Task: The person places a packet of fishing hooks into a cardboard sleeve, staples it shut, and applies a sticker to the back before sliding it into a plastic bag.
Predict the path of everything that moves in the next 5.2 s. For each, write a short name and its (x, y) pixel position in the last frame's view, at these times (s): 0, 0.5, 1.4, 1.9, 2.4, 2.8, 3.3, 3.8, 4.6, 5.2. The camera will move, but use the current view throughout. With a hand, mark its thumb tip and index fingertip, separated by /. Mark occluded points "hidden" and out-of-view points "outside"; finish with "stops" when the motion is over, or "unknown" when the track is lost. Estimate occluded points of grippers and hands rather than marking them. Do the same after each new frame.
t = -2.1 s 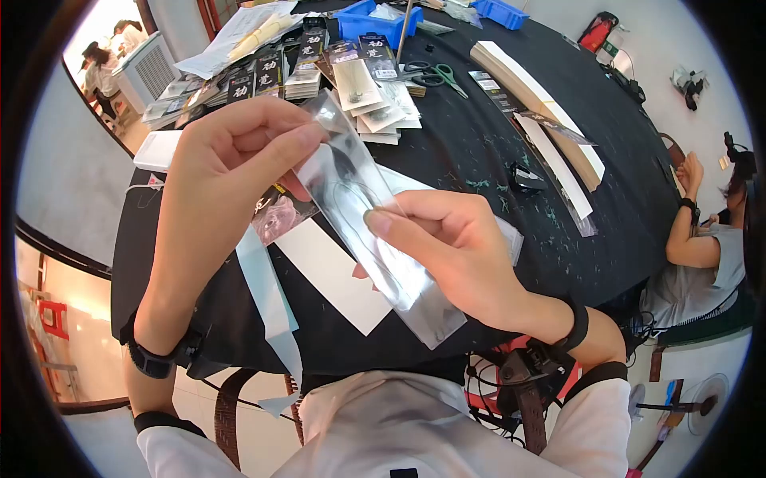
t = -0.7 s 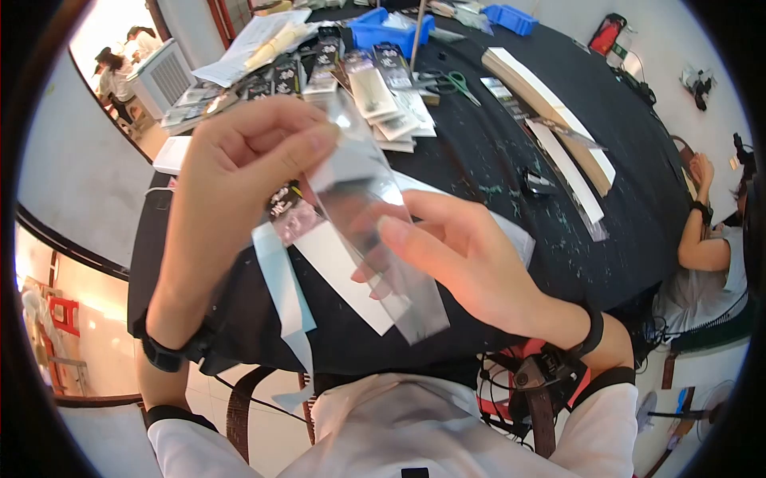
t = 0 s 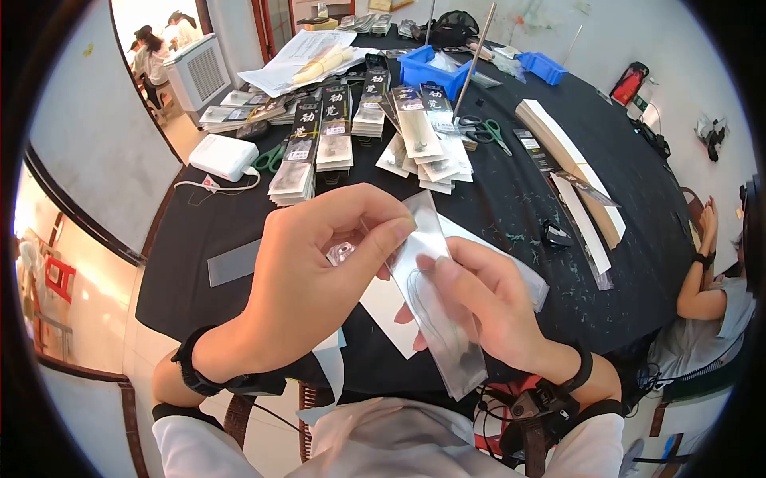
clear plastic hook packet: (431, 287) (429, 278) (391, 291) (394, 282) (399, 284) (401, 286) (431, 358) (441, 366) (444, 347) (434, 331)
black printed cardboard sleeve: (385, 305) (385, 305) (329, 195) (349, 190) (356, 192) (359, 196) (410, 272) (394, 289) (394, 269) (405, 247)
left hand: (401, 230)/(401, 229) (323, 208)/(335, 167) (305, 171)/(328, 170) (323, 178)/(338, 168) (328, 188)/(345, 178) (330, 195)/(345, 181) (337, 218)/(359, 200) (352, 223)/(355, 220) (340, 199)/(345, 197) (361, 160)/(355, 149)
right hand: (434, 263)/(405, 272) (424, 252)/(411, 279) (378, 245)/(364, 267) (386, 239)/(367, 260) (390, 236)/(369, 257) (390, 238)/(371, 259) (395, 249)/(374, 259) (393, 249)/(376, 262) (424, 255)/(403, 270) (401, 243)/(379, 249)

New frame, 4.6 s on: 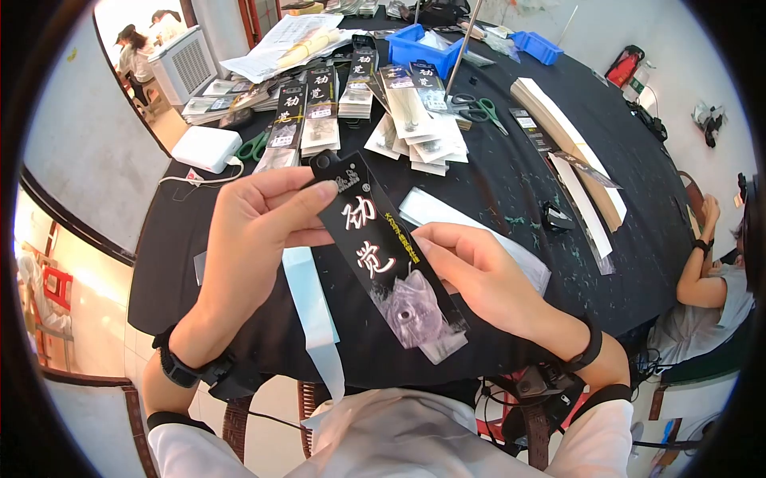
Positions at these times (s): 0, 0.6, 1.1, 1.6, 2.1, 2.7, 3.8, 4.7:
clear plastic hook packet: (443, 347) (432, 332) (444, 327) (407, 274) (410, 264) (402, 284) (260, 266) hidden
black printed cardboard sleeve: (385, 263) (392, 238) (409, 216) (359, 165) (349, 165) (357, 171) (476, 283) (456, 287)
left hand: (322, 187)/(328, 184) (341, 141)/(336, 129) (375, 115)/(363, 87) (344, 47)/(389, 84) (313, 50)/(372, 72) (320, 33)/(398, 73) (429, 293)/(440, 268) (446, 317)/(419, 312)
right hand: (418, 245)/(396, 262) (391, 235)/(368, 241) (409, 212)/(384, 212) (387, 274)/(409, 201) (385, 284)/(411, 205) (386, 293)/(416, 203) (505, 284)/(518, 274) (474, 299)/(480, 285)

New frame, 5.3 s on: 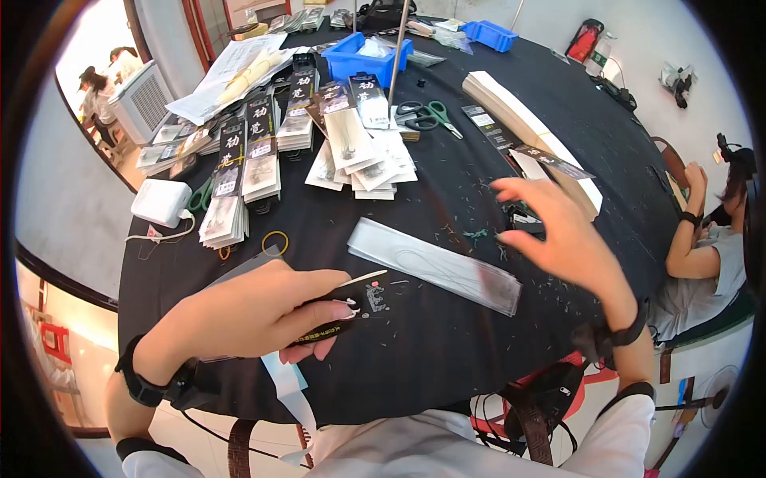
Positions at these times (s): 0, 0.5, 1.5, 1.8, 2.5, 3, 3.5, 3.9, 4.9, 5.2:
clear plastic hook packet: hidden hidden hidden hidden hidden hidden hidden (102, 98) (157, 109) (149, 94)
black printed cardboard sleeve: (335, 317) (378, 289) (362, 327) (364, 331) (356, 338) (356, 348) (346, 231) (229, 202) (272, 199) (243, 186)
small black stapler: (522, 215) (501, 260) (447, 326) (446, 326) (445, 335) (448, 340) (442, 283) (399, 310) (420, 295) (486, 230)
left hand: (347, 314)/(334, 328) (363, 302)/(349, 308) (377, 333)/(367, 349) (378, 334)/(366, 351) (379, 337)/(369, 356) (378, 346)/(366, 362) (419, 317)/(381, 226) (456, 345)/(441, 269) (359, 231)/(405, 206) (311, 217)/(385, 209)
right hand: (513, 234)/(504, 185) (502, 283)/(491, 242) (437, 357)/(420, 318) (431, 356)/(427, 322) (428, 362)/(411, 332) (435, 371)/(407, 336) (433, 302)/(412, 281) (396, 346)/(351, 280) (430, 339)/(375, 289) (468, 254)/(479, 215)

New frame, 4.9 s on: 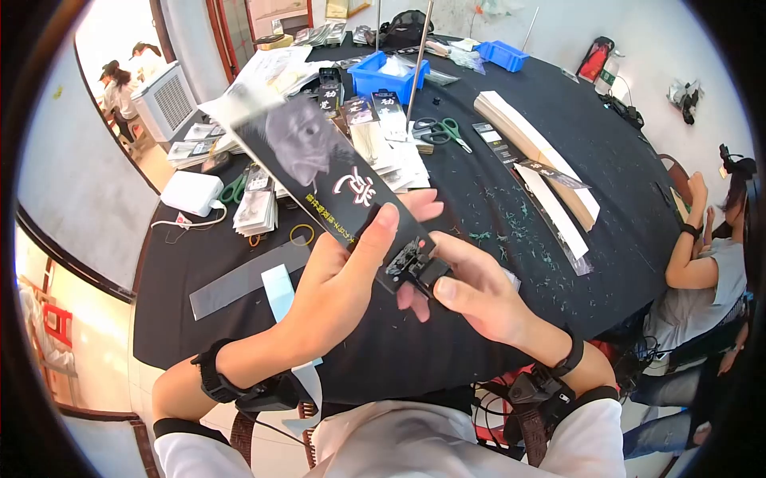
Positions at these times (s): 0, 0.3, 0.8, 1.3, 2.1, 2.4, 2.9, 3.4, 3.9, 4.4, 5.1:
clear plastic hook packet: (242, 103) (234, 91) (217, 130) (300, 274) (347, 294) (356, 303) (368, 299) (376, 310) (371, 298) stops
black printed cardboard sleeve: (326, 179) (300, 169) (299, 190) (372, 253) (329, 233) (321, 244) (331, 249) (344, 277) (294, 259) stops
small black stapler: (429, 275) (488, 231) (505, 216) stops
light blue sticker strip: (283, 299) (283, 299) (283, 299) (283, 299) (283, 299) (283, 299) (283, 299) (283, 299) (283, 299) (215, 314) (223, 287)
left hand: (389, 202)/(420, 196) (355, 192)/(404, 197) (396, 221)/(432, 193) (316, 289)/(329, 255) (355, 322)/(365, 317) (308, 261)/(305, 270) (318, 247)/(310, 248) (353, 320)/(386, 267) (324, 273)/(330, 247) (250, 331)/(271, 315) (252, 270)/(258, 267)
right hand: (436, 286)/(394, 258) (470, 245)/(480, 214) (426, 271)/(409, 263) (481, 212)/(475, 218) (362, 269)/(385, 278) (367, 276)/(379, 280) (379, 272)/(387, 285) (379, 285)/(376, 291) (390, 277)/(391, 256) (297, 333)/(286, 326) (285, 250)/(280, 239)

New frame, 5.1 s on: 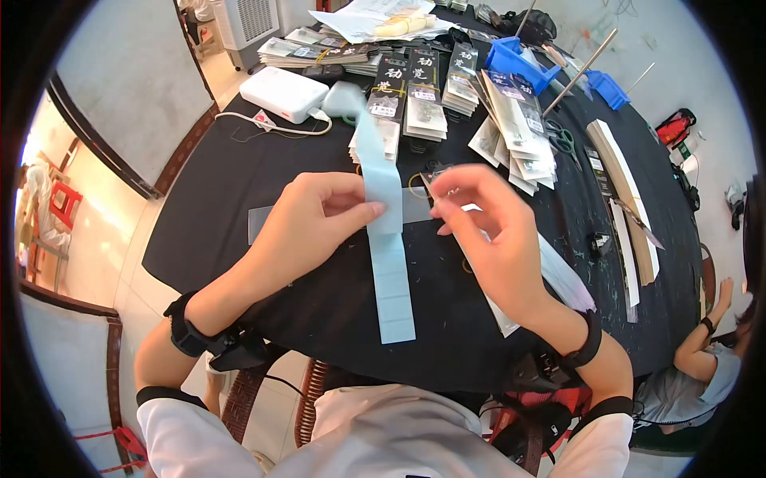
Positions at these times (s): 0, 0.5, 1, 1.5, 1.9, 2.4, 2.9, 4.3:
small white sticker: hidden (384, 227) (382, 226) (382, 229) (385, 228) (383, 229) (371, 236) (489, 267)
left hand: (379, 207)/(380, 205) (382, 194)/(388, 192) (378, 200)/(384, 200) (379, 200)/(383, 201) (386, 217)/(389, 206) (385, 215)/(387, 204) (368, 189)/(368, 175) (453, 291)/(484, 244)
right hand: (448, 199)/(444, 184) (406, 225)/(410, 211) (406, 226)/(407, 215) (404, 229)/(408, 220) (403, 232)/(408, 223) (406, 235)/(411, 229) (394, 251)/(400, 243) (505, 242)/(506, 245)

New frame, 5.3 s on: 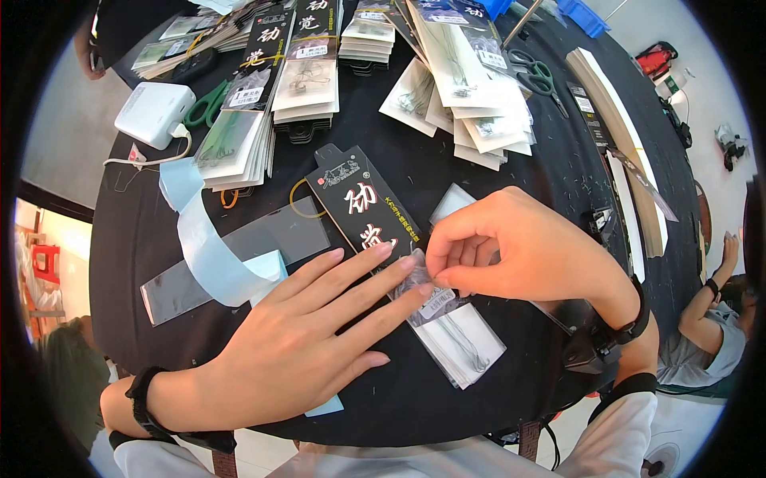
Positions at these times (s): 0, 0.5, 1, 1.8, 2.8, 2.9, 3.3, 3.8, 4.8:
clear plastic hook packet: (457, 341) (457, 341) (457, 341) (457, 392) (458, 380) (474, 388) (482, 390) (503, 303) (596, 135)
black printed cardboard sleeve: (405, 265) (405, 265) (405, 265) (414, 303) (466, 273) (486, 279) (497, 294) (496, 201) (592, 89)
small white sticker: (433, 300) (433, 299) (433, 299) hidden (460, 310) (473, 321) (496, 337) (521, 227) (601, 51)
left hand: (375, 362)/(416, 294) (374, 366)/(418, 304) (374, 366)/(420, 304) (387, 367)/(390, 300) (441, 305)/(427, 303) (445, 317)/(443, 317) (482, 342)/(456, 339) (432, 212)/(437, 229) (460, 313)/(469, 285)
right hand: (448, 275)/(449, 277) (455, 275)/(470, 251) (445, 283)/(468, 256) (422, 336)/(476, 304) (492, 329)/(481, 295) (519, 324)/(498, 296) (538, 317)/(503, 284) (546, 299)/(497, 282) (638, 123)/(632, 164)

